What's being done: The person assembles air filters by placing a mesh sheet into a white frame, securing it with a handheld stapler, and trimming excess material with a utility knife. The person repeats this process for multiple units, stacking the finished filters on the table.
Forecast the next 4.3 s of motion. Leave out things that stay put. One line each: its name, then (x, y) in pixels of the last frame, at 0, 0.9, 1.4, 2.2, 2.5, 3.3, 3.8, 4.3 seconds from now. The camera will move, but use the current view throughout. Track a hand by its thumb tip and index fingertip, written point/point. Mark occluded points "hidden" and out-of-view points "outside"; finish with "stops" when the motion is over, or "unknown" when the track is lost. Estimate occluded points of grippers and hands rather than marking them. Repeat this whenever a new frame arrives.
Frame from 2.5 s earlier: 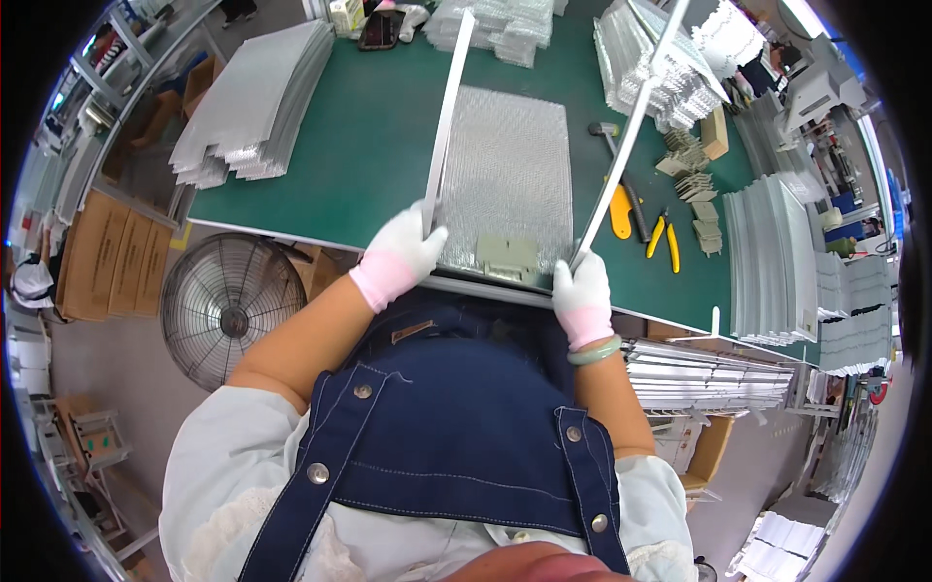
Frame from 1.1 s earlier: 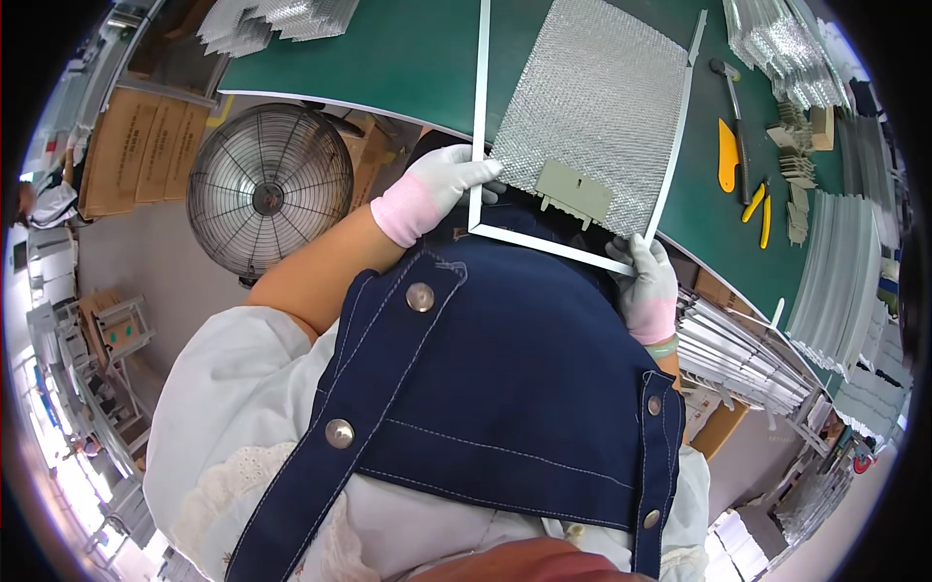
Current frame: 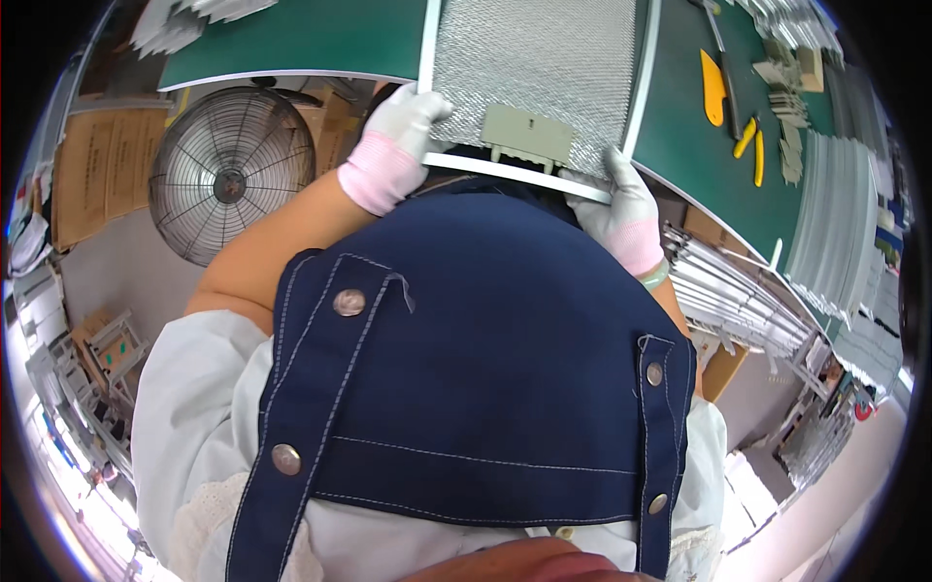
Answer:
silver mesh sheet with grey latch: (536, 65) (544, 70) (536, 78) (535, 76) (541, 83) (542, 79) (548, 78) (540, 85)
left hand: (444, 101)/(448, 93) (464, 100)/(477, 101) (449, 108)/(451, 117) (451, 108)/(458, 109) (469, 113)/(478, 107) (470, 114)/(478, 108) (467, 95)/(480, 101) (468, 101)/(466, 98)
right hand: (615, 148)/(602, 149) (601, 149)/(595, 142) (595, 164)/(583, 160) (602, 160)/(590, 153) (609, 156)/(599, 147) (593, 163)/(575, 162) (590, 164)/(568, 165) (583, 174)/(566, 176)

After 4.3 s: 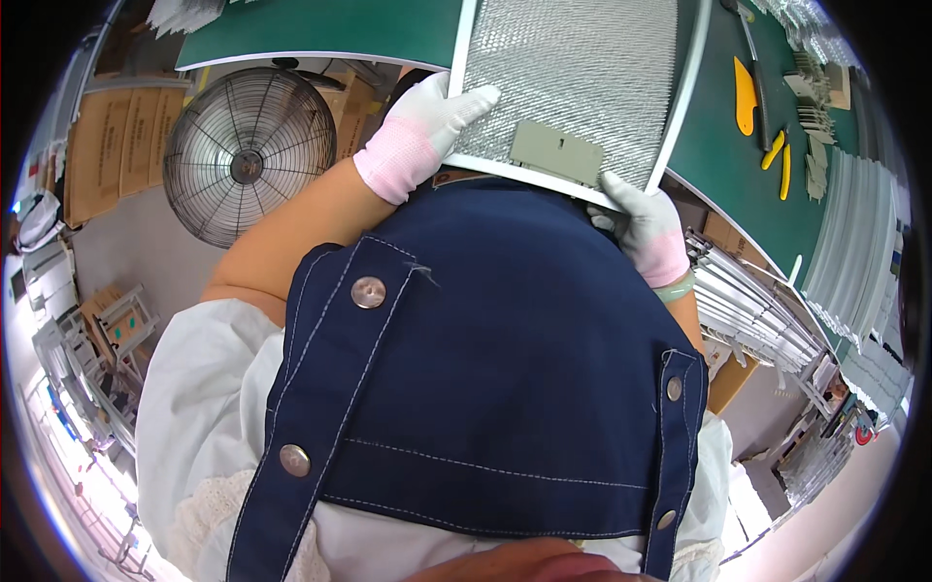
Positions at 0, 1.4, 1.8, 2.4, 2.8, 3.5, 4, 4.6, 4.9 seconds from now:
silver mesh sheet with grey latch: (572, 79) (623, 44) (643, 32) outside outside (737, 2) (722, 26) (602, 138) (601, 139)
white metal filter frame: (572, 84) (623, 44) (642, 37) outside outside (737, 2) (722, 26) (602, 138) (601, 139)
left hand: (497, 90)/(494, 87) outside (523, 2)/outside outside unknown
right hand: (612, 173)/(594, 174) (678, 176)/(672, 135) (731, 126)/(713, 100) (749, 131)/(737, 113) (760, 145)/(750, 94) (832, 168)/(814, 104) (834, 173)/(817, 114) (719, 121)/(709, 76) (765, 150)/(785, 169)

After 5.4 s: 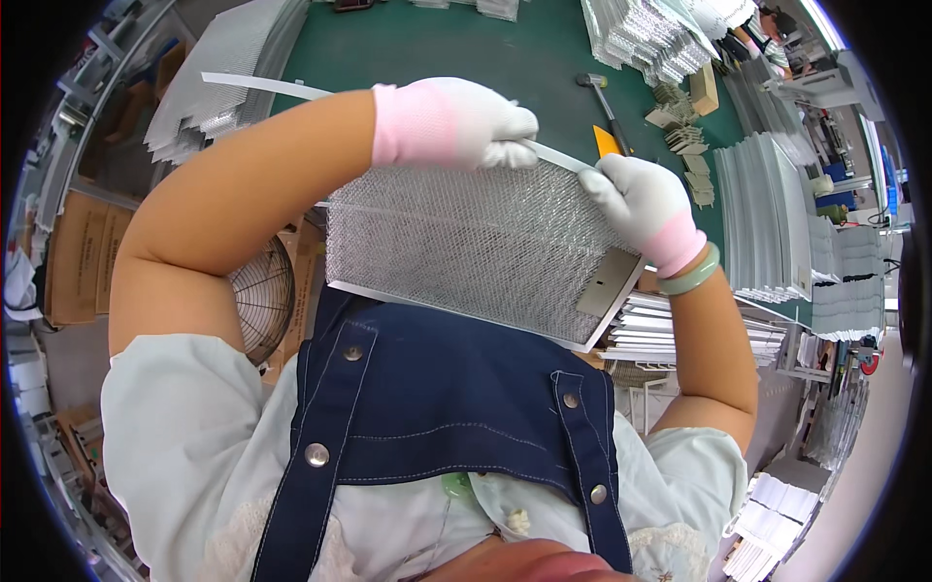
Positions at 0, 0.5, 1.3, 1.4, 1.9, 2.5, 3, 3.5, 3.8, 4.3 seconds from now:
silver mesh sheet with grey latch: (473, 240) (462, 238) (456, 241) (460, 239) (469, 236) (496, 243) stops
white metal filter frame: (473, 240) (462, 238) (456, 241) (460, 239) (469, 236) (496, 243) stops
yellow plastic scraper: (606, 143) (606, 143) (606, 143) (606, 143) (606, 143) (618, 148) (602, 141) (563, 188) (567, 184) (535, 240)
left hand: (520, 159)/(498, 144) (510, 158)/(479, 148) (484, 152)/(461, 145) (490, 148)/(468, 143) (484, 155)/(468, 151) (524, 166)/(512, 160) (522, 165)/(512, 161) (527, 171)/(516, 166) stops
right hand: (582, 177)/(608, 191) (523, 157)/(530, 158) (535, 165)/(557, 168) (540, 168)/(556, 164) (605, 169)/(622, 185) (610, 175)/(629, 168) (616, 190)/(618, 179) (553, 227)/(565, 223) (562, 216)/(572, 212) (534, 279)/(535, 255)

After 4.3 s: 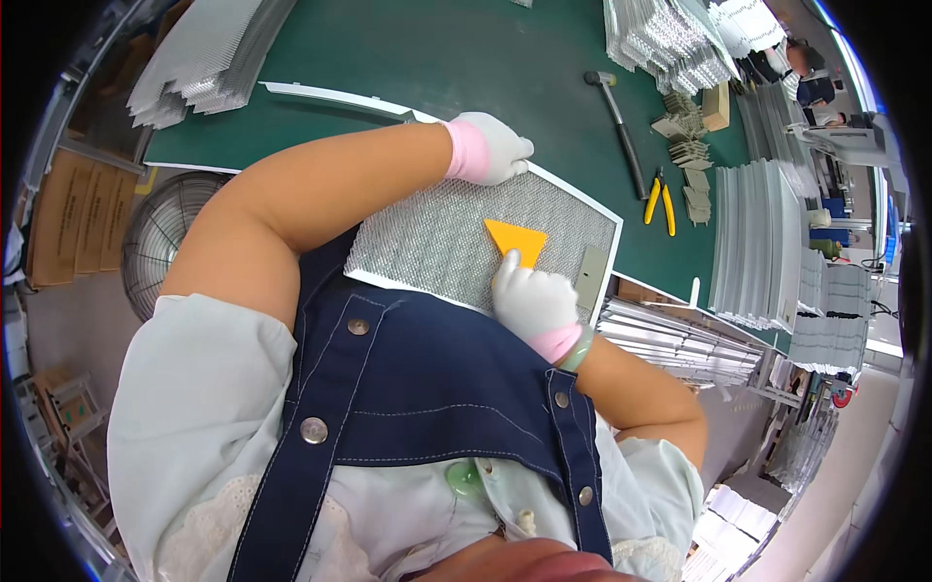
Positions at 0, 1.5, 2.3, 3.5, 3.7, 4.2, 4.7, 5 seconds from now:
silver mesh sheet with grey latch: (478, 240) (576, 39) (503, 280) (585, 55) (565, 28) (570, 18) (575, 13) (579, 12)
white metal filter frame: (478, 240) (576, 39) (503, 280) (585, 55) (565, 28) (570, 18) (575, 13) (579, 12)
yellow plastic scraper: (517, 247) hidden (599, 164) stops
left hand: (522, 167)/(509, 158) (482, 94)/(475, 75) (434, 164)/(448, 142) outside outside outside outside outside
right hand: (513, 280)/(517, 255) (668, 144)/(657, 142) (545, 189)/(533, 166) (537, 178)/(538, 155) (569, 128)/(589, 100) (721, 25)/(768, 36) (735, 28)/outside (741, 51)/outside

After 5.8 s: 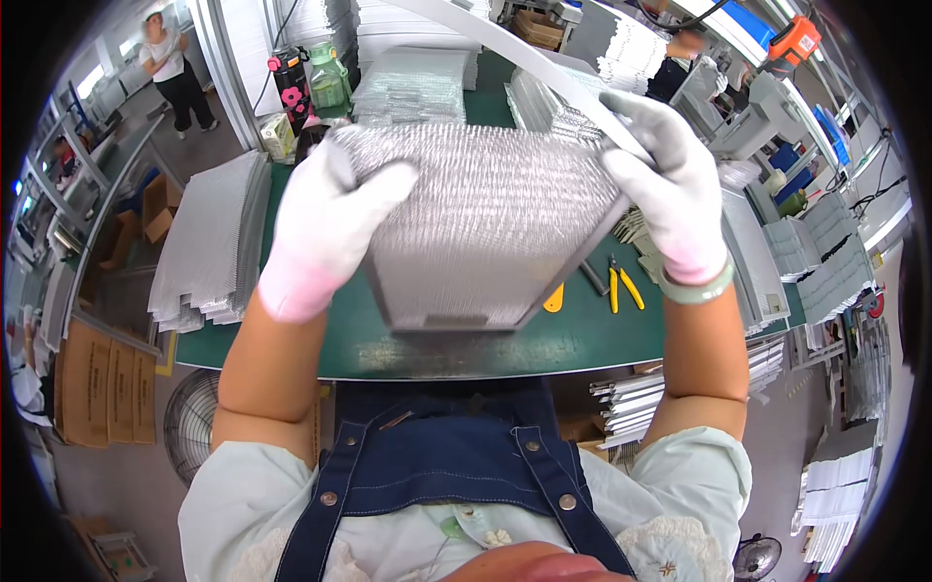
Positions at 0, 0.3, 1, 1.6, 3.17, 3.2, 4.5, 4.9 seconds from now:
silver mesh sheet with grey latch: (473, 226) (456, 312) (467, 327) (481, 319) (495, 317) stops
white metal filter frame: (473, 226) (456, 302) (467, 327) (481, 319) (495, 317) (494, 318) (490, 316) (487, 312)
left hand: (403, 174)/(380, 173) (370, 278)/(361, 250) (398, 273)/(381, 274) (427, 264)/(410, 270) (445, 268)/(433, 266) (445, 267)/(433, 265) (469, 266)/(461, 257) (470, 244)/(465, 246)
right hand: (606, 160)/(600, 107) (609, 269)/(588, 215) (566, 238)/(552, 239) (573, 258)/(564, 256) (585, 297)/(591, 246) (583, 296)/(591, 245) (563, 285)/(558, 249) (568, 267)/(563, 240)

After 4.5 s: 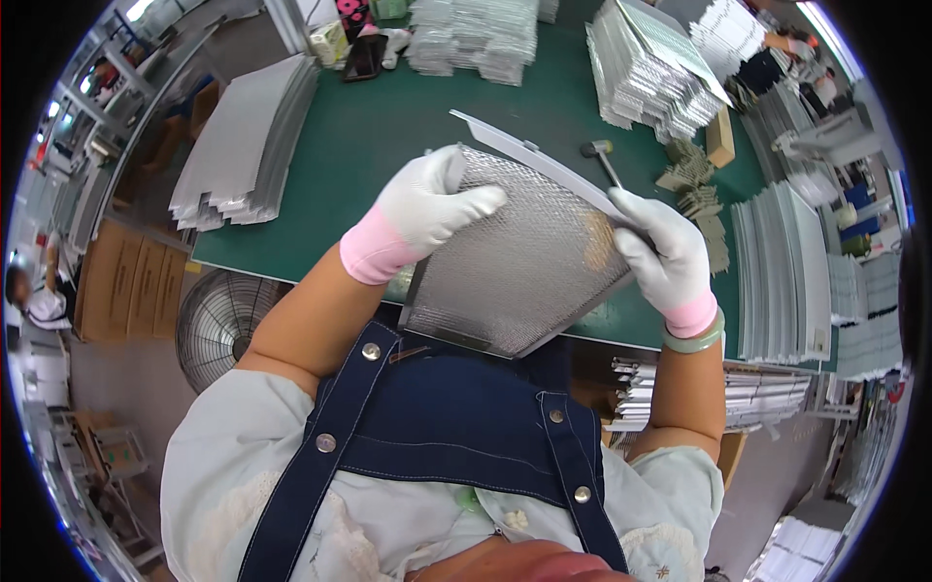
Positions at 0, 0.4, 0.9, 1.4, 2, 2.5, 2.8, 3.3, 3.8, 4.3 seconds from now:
silver mesh sheet with grey latch: (517, 259) (516, 254) (508, 251) (510, 250) (532, 254) (513, 265) (480, 268) (481, 273) (492, 276) (505, 130)
white metal filter frame: (517, 255) (515, 250) (508, 251) (510, 250) (532, 254) (513, 265) (480, 268) (481, 273) (492, 276) (514, 130)
left hand: (502, 191)/(498, 180) (508, 165)/(505, 169) (501, 160)/(473, 117) (479, 146)/(494, 113) (492, 185)/(494, 132) (475, 188)/(472, 139) (484, 189)/(488, 143) (483, 205)/(481, 159) (463, 240)/(443, 182) (589, 279)/(597, 196)
right hand: (610, 240)/(612, 196) (620, 221)/(621, 188) (620, 224)/(624, 193) (629, 231)/(633, 198) (623, 237)/(622, 207) (546, 204)/(559, 180) (553, 197)/(559, 170) (544, 211)/(555, 172) (540, 218)/(551, 181) (548, 286)/(558, 264)

